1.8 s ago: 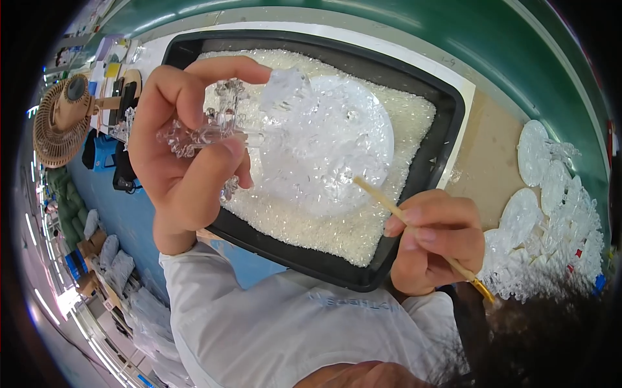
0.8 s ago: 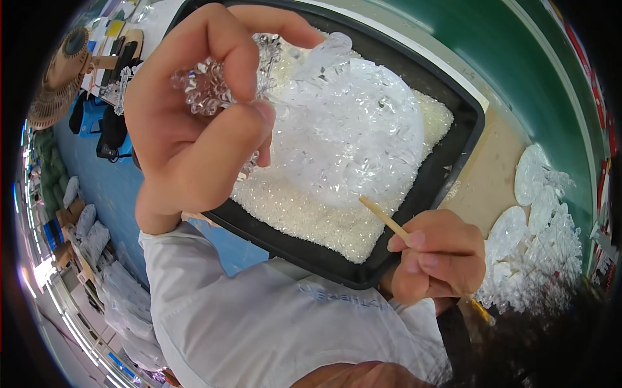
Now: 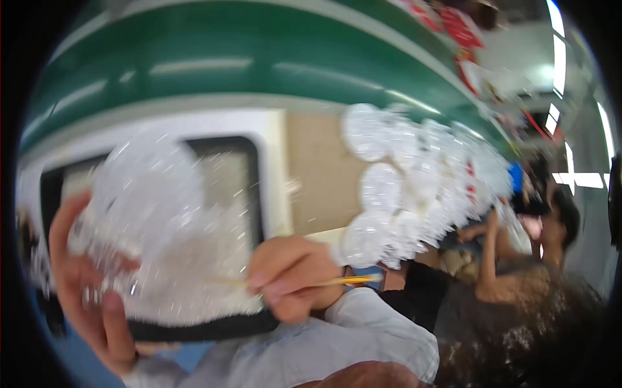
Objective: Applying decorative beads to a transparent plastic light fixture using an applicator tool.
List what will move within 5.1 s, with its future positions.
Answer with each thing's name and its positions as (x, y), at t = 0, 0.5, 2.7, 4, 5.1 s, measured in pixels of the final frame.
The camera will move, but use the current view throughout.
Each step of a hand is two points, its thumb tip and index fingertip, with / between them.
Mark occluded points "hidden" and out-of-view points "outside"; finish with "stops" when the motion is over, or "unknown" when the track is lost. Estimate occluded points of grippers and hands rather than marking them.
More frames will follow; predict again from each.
clear plastic cross ornament with white base: (136, 213) (148, 212) (133, 279) (148, 278) (153, 269)
thin wooden brush: (296, 282) (288, 262) (276, 266) (265, 286) (268, 281)
left hand: (112, 272)/(101, 252) (127, 248)/(113, 264) (93, 328)/(94, 330) (162, 379)/(122, 341) (198, 366)/(160, 357)
right hand: (278, 291)/(284, 288) (264, 268)/(267, 275) (254, 270)/(256, 263) (264, 301)/(257, 290) (264, 292)/(264, 288)

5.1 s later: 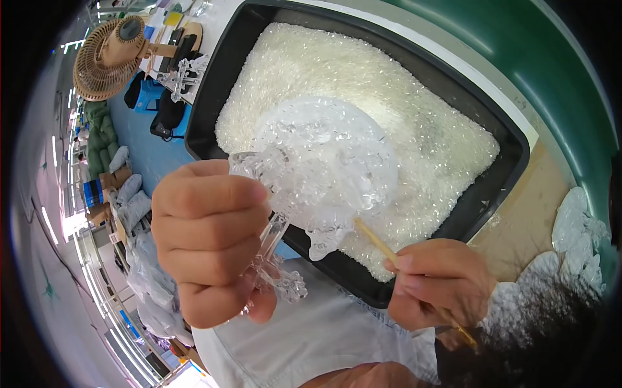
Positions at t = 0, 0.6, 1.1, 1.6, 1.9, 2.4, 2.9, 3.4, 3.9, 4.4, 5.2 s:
clear plastic cross ornament with white base: (311, 179) (312, 183) (304, 182) (303, 183) (315, 177) (311, 181) (316, 175) (333, 166) (309, 161) (305, 175) (304, 173)
thin wooden brush: (416, 281) (416, 281) (408, 279) (408, 280) (410, 272) (415, 274) (409, 261) (411, 267) (399, 257) stops
left hand: (271, 325)/(232, 283) (276, 340)/(256, 299) (274, 331)/(248, 290) (271, 339)/(244, 292) (272, 344)/(257, 306) (274, 341)/(257, 304) (315, 318)/(275, 283) (336, 312)/(292, 277) (333, 298)/(291, 268) (336, 296)/(295, 273) (330, 290)/(292, 269)
right hand: (399, 284)/(411, 290) (405, 288)/(411, 290) (403, 289)/(406, 284) (396, 287)/(400, 287) (412, 292)/(404, 282) (400, 288)/(403, 282) (390, 268)/(395, 260) (392, 259)/(393, 255) (394, 245)/(390, 247) (385, 251)/(385, 248) (389, 255)/(378, 239)

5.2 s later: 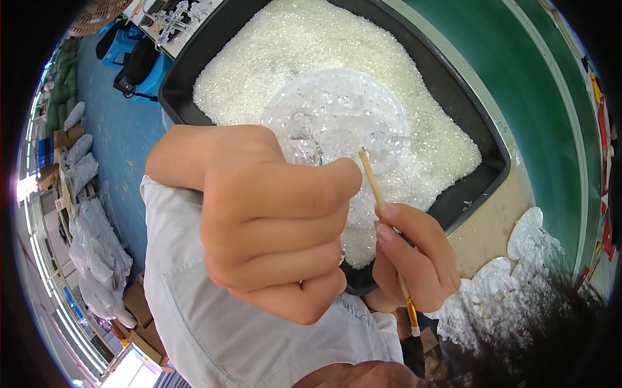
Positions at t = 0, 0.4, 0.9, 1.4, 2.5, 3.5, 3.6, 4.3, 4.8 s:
clear plastic cross ornament with white base: (333, 138) (351, 140) (345, 168) (354, 160) (344, 167) (346, 179) (348, 180) (346, 184) (349, 176)
thin wooden brush: (394, 241) (391, 255) (428, 275) (417, 273) (421, 275) (416, 264) (416, 265) (413, 261) (413, 267)
left hand: (343, 271)/(302, 246) (331, 289)/(290, 247) (194, 323)/(181, 220) (208, 317)/(192, 196) (222, 333)/(193, 234) (252, 327)/(213, 256) (252, 326)/(214, 256) (252, 331)/(215, 258) (252, 326)/(215, 249)
right hand: (379, 241)/(382, 221) (384, 241)/(393, 245) (410, 277)/(429, 280) (390, 266)/(418, 273) (385, 283)/(423, 278) (388, 253)/(414, 258) (388, 253)/(414, 257) (390, 249)/(413, 253) (382, 260)/(411, 263)

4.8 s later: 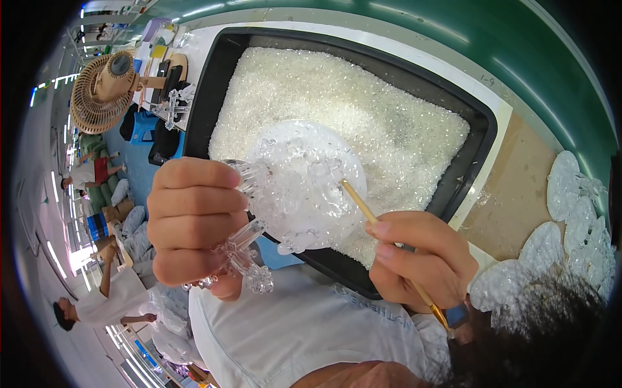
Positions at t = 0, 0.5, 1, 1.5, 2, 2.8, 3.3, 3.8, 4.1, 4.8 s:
clear plastic cross ornament with white base: (290, 192) (292, 192) (291, 198) (288, 194) (282, 192) (280, 190) (278, 190) (275, 189) (276, 183) (273, 183)
left hand: (237, 301)/(209, 252) (241, 300)/(212, 251) (243, 299)/(216, 253) (243, 296)/(216, 249) (224, 291)/(204, 235) (209, 258)/(200, 207) (210, 256)/(193, 197) (214, 260)/(205, 204) (223, 279)/(208, 208) (228, 273)/(210, 207)
right hand: (374, 254)/(383, 250) (377, 247)/(386, 246) (386, 246)/(388, 247) (385, 249)/(395, 250) (397, 253)/(403, 255) (378, 261)/(391, 258) (389, 252)/(394, 254) (382, 261)/(381, 263) stops

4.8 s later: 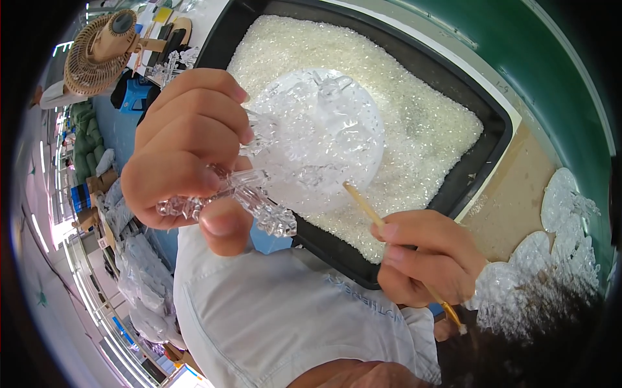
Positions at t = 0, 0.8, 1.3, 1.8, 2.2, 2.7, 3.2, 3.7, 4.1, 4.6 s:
clear plastic cross ornament with white base: (301, 148) (305, 150) (306, 147) (304, 150) (309, 151) (319, 146) (314, 149) stops
left hand: (234, 258)/(214, 171) (243, 265)/(215, 176) (253, 252)/(221, 170) (250, 258)/(222, 170) (233, 256)/(214, 171) (225, 261)/(199, 168) (219, 257)/(196, 171) (229, 251)/(209, 169) (216, 224)/(208, 162) (217, 218)/(209, 154)
right hand: (385, 254)/(397, 254) (385, 243)/(394, 246) (384, 249)/(392, 245) (378, 252)/(387, 242) (375, 247)/(389, 237) (379, 244)/(393, 247) (373, 248)/(392, 245) (376, 245)/(386, 242) (375, 247)/(386, 244) (373, 254)/(383, 250)

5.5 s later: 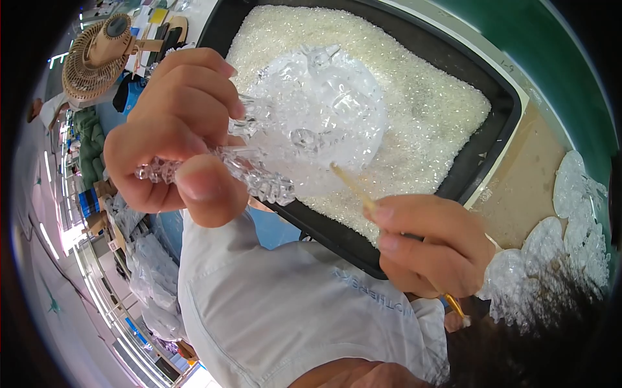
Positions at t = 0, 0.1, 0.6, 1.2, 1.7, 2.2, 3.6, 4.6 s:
clear plastic cross ornament with white base: (299, 124) (298, 124) (293, 119) (279, 108) (289, 107) (302, 106) (271, 97) (332, 115)
thin wooden brush: (400, 241) (412, 237) (413, 231) (416, 225) (411, 222) (410, 226) (406, 218) (460, 240)
left hand: (205, 199)/(198, 138) (204, 195)/(197, 137) (219, 183)/(211, 112) (305, 102)/(272, 81) (326, 94)/(284, 76) (331, 94)/(299, 78) (344, 77)/(288, 65) outside/(302, 19)
right hand: (385, 237)/(400, 235) (390, 236)/(403, 236) (389, 226)/(402, 224) (397, 210)/(404, 218) (396, 206)/(400, 214) (391, 202)/(399, 210) (396, 205)/(399, 213) (458, 243)/(473, 239)

